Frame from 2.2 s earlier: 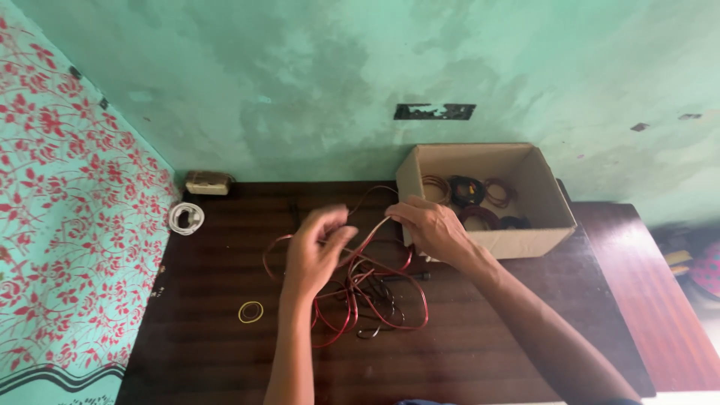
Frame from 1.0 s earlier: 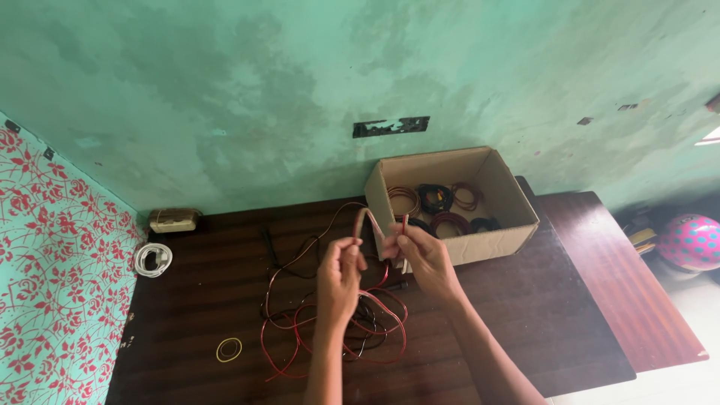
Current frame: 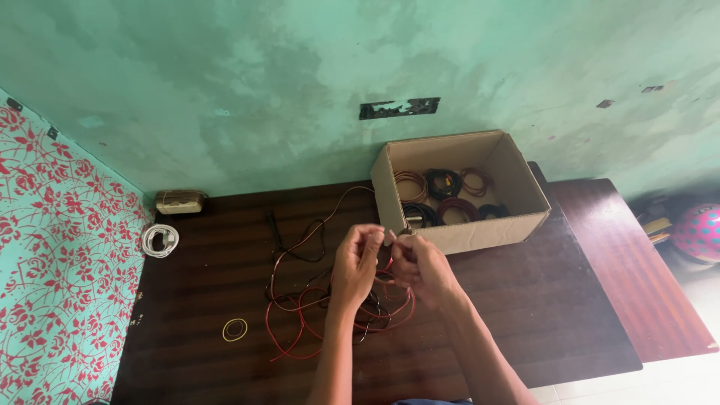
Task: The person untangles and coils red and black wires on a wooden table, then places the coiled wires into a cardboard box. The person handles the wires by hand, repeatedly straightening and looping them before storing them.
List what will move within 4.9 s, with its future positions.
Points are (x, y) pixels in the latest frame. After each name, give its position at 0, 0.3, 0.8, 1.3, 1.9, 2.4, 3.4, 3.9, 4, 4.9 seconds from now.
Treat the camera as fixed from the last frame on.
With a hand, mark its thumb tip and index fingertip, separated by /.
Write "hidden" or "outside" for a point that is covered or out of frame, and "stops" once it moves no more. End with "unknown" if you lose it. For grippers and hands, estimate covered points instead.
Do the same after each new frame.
red twin wire: (386, 256) (386, 257) (392, 266) (385, 259) (390, 251) (420, 214) (511, 197) (442, 192) (431, 195) (444, 224)
left hand: (379, 233)/(384, 231) (389, 232)/(390, 235) (403, 250)/(398, 239) (383, 232)/(378, 240) (381, 220)/(387, 218) (396, 268)/(397, 277) (274, 196)/(280, 186) (374, 219)/(383, 215) (414, 237)/(421, 228) (323, 147)/(312, 155)
right hand: (403, 239)/(402, 259) (402, 241)/(403, 260) (406, 243)/(402, 258) (402, 242)/(393, 264) (413, 226)/(414, 251) (453, 202)/(447, 209) (561, 185)/(552, 197) (486, 176)/(472, 189) (475, 181)/(462, 196) (468, 225)/(456, 239)

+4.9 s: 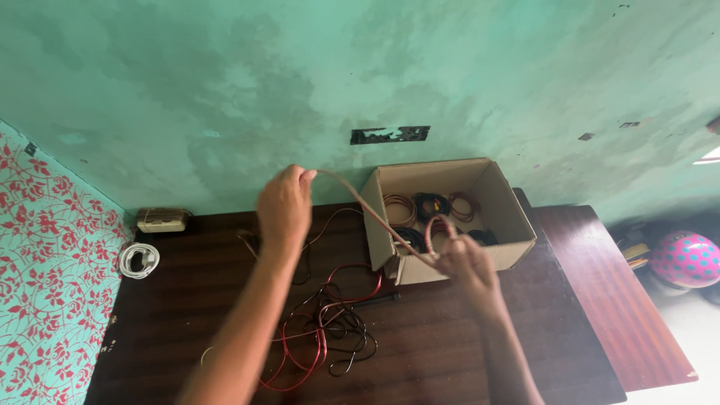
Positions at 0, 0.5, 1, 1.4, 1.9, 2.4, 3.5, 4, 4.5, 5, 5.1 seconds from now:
red twin wire: (433, 242) (399, 235) (399, 233) (381, 255) (383, 262) (383, 270) (398, 279) (412, 269) (428, 226) (461, 230) (455, 233)
left hand: (314, 166)/(303, 174) (394, 256)/(396, 254) (387, 276)/(387, 273) (380, 246)/(380, 224) (381, 245)/(382, 226) (379, 246)/(385, 244) (395, 247)/(393, 271) (411, 230)/(402, 251) (416, 243)/(426, 228) (344, 218)/(348, 215) (332, 197)/(336, 192)
right hand: (457, 243)/(445, 257) (426, 230)/(415, 228) (430, 224)/(422, 230) (405, 237)/(400, 259) (397, 240)/(404, 263) (394, 244)/(395, 265) (411, 254)/(411, 282) (428, 244)/(428, 267) (458, 209)/(449, 224) (505, 216)/(496, 238) (496, 223)/(487, 246)

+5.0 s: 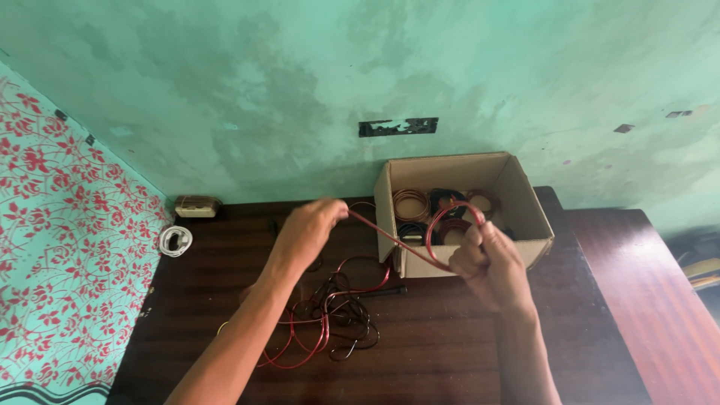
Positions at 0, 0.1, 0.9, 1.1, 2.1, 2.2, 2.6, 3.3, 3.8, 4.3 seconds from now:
red twin wire: (448, 234) (440, 237) (396, 222) (393, 225) (378, 237) (379, 236) (373, 250) (373, 256) (376, 262) (417, 218)
left hand: (338, 213)/(342, 211) (325, 192)/(330, 188) (354, 198)/(362, 202) (384, 233)/(386, 227) (372, 255)/(371, 253) (381, 260)/(378, 257) (356, 236)/(343, 211) (366, 215)/(365, 233) (368, 215)/(367, 236) (398, 277)/(405, 280)
right hand: (491, 223)/(478, 244) (480, 229)/(468, 251) (410, 225)/(396, 235) (408, 226)/(392, 229) (404, 235)/(392, 237) (400, 235)/(390, 236) (401, 237)/(394, 251) (382, 243)/(376, 251) (391, 245)/(388, 264) (449, 201)/(441, 214)

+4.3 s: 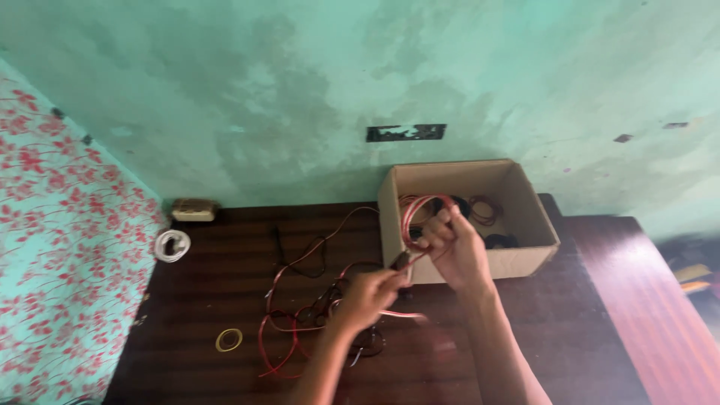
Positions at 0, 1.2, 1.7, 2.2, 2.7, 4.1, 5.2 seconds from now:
red twin wire: (423, 223) (399, 257) (396, 247) (384, 252) (380, 268) (373, 272) (389, 257)
left hand: (403, 281)/(409, 284) (361, 211)/(353, 223) (392, 263)/(390, 252) (373, 257)/(367, 241) (372, 239)/(378, 236) (356, 225)/(360, 250) (330, 249)/(343, 242)
right hand: (454, 206)/(447, 219) (411, 255)/(414, 274) (404, 242)/(387, 245) (402, 243)/(404, 261) (391, 254)/(386, 264) (400, 246)/(382, 273) (424, 247)/(410, 261)

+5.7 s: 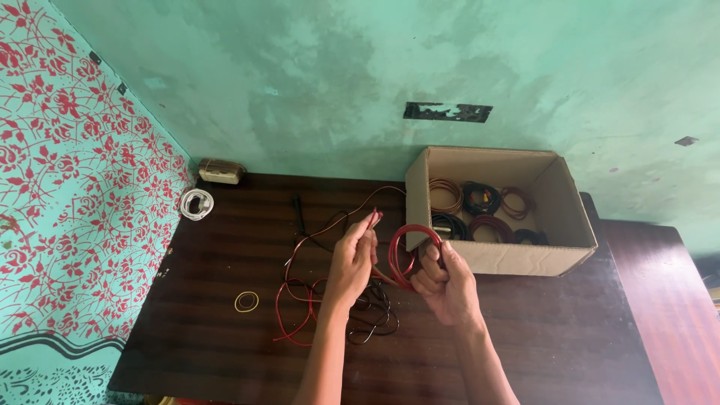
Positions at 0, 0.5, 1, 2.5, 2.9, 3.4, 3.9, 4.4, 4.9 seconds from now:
red twin wire: (412, 254) (403, 257) (401, 262) (393, 253) (387, 255) (398, 239) (385, 247) (381, 250) (377, 261)
left hand: (369, 229)/(377, 213) (381, 226)/(391, 211) (381, 233)/(393, 224) (381, 250)/(386, 207) (377, 238)/(372, 229) (368, 253)/(376, 252) (372, 250)/(368, 232) (372, 235)/(371, 217) (369, 231)/(369, 222)
right hand: (448, 242)/(436, 257) (436, 238)/(424, 256) (431, 241)/(420, 261) (414, 228)/(405, 245) (407, 227)/(400, 243) (433, 223)/(421, 232) (415, 231)/(403, 245) (409, 233)/(396, 245) (397, 238)/(381, 246)

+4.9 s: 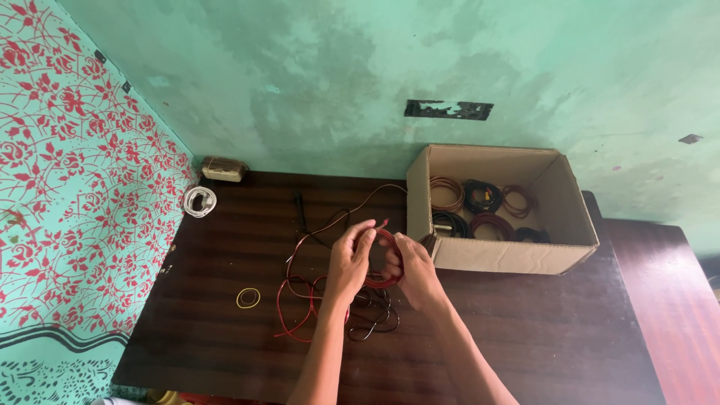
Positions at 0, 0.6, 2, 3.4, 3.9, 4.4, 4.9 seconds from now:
red twin wire: (379, 258) (388, 255) (391, 247) (425, 233) (502, 230) (507, 219) (501, 209)
left hand: (371, 228)/(371, 219) (383, 223)/(388, 223) (373, 218)/(379, 211) (414, 221)/(412, 202) (489, 213)/(489, 204) (494, 212)/(496, 201) (485, 211)/(493, 198)
right hand: (400, 235)/(384, 243) (396, 223)/(394, 218) (406, 238)/(411, 234) (448, 213)/(433, 208) (523, 239)/(515, 238) (519, 227)/(517, 229) (512, 227)/(511, 197)

